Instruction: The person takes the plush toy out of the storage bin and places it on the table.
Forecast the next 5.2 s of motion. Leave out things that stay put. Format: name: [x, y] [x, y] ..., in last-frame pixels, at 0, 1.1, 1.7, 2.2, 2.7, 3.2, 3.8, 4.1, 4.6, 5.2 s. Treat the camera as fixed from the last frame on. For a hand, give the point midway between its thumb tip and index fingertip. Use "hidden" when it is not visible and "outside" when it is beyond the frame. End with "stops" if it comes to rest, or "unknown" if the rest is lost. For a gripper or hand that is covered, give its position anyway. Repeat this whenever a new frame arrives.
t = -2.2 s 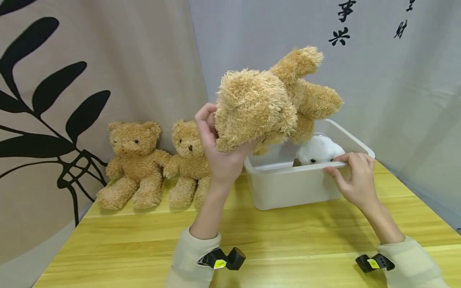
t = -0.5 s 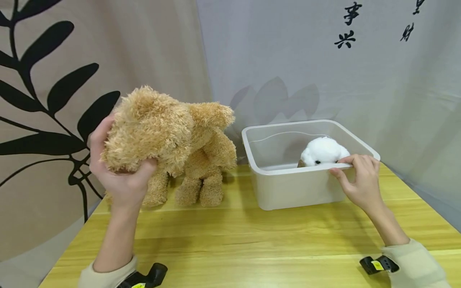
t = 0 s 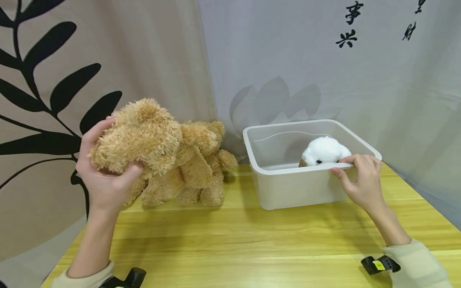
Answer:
tan teddy bear: [157, 152] [126, 191] [113, 216] [112, 220] [114, 223] stops
left hand: [123, 141] [102, 154] [104, 172] [103, 172] [98, 174] [95, 178] [91, 169] [86, 165] [103, 149] [155, 147]

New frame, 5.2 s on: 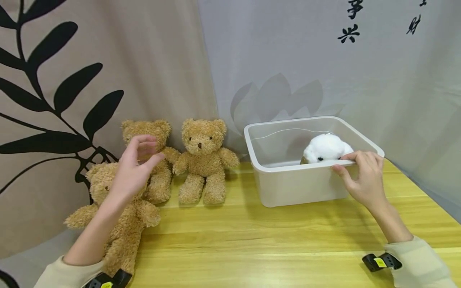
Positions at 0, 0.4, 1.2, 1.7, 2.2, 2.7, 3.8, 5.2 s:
white plush dog in red shirt: [327, 150] [327, 150] [327, 150] [327, 150] [327, 150] [327, 150] [322, 152] [324, 140]
left hand: [156, 146] [189, 150] [254, 147] [283, 141] [304, 136] [328, 138] [317, 149] [319, 130]

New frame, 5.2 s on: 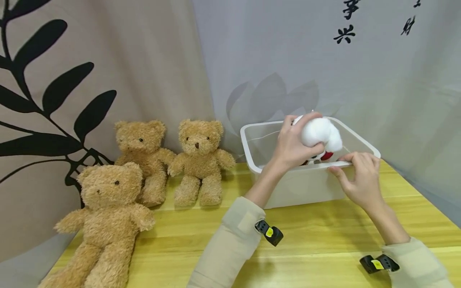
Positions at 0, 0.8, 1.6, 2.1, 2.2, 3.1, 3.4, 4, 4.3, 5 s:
white plush dog in red shirt: [321, 140] [305, 129] [256, 128] [220, 140] [217, 144] [199, 190] [192, 201] [188, 220] [186, 219] [183, 222]
left hand: [316, 130] [289, 123] [230, 119] [196, 125] [195, 127] [188, 164] [182, 178] [180, 199] [175, 200] [172, 204]

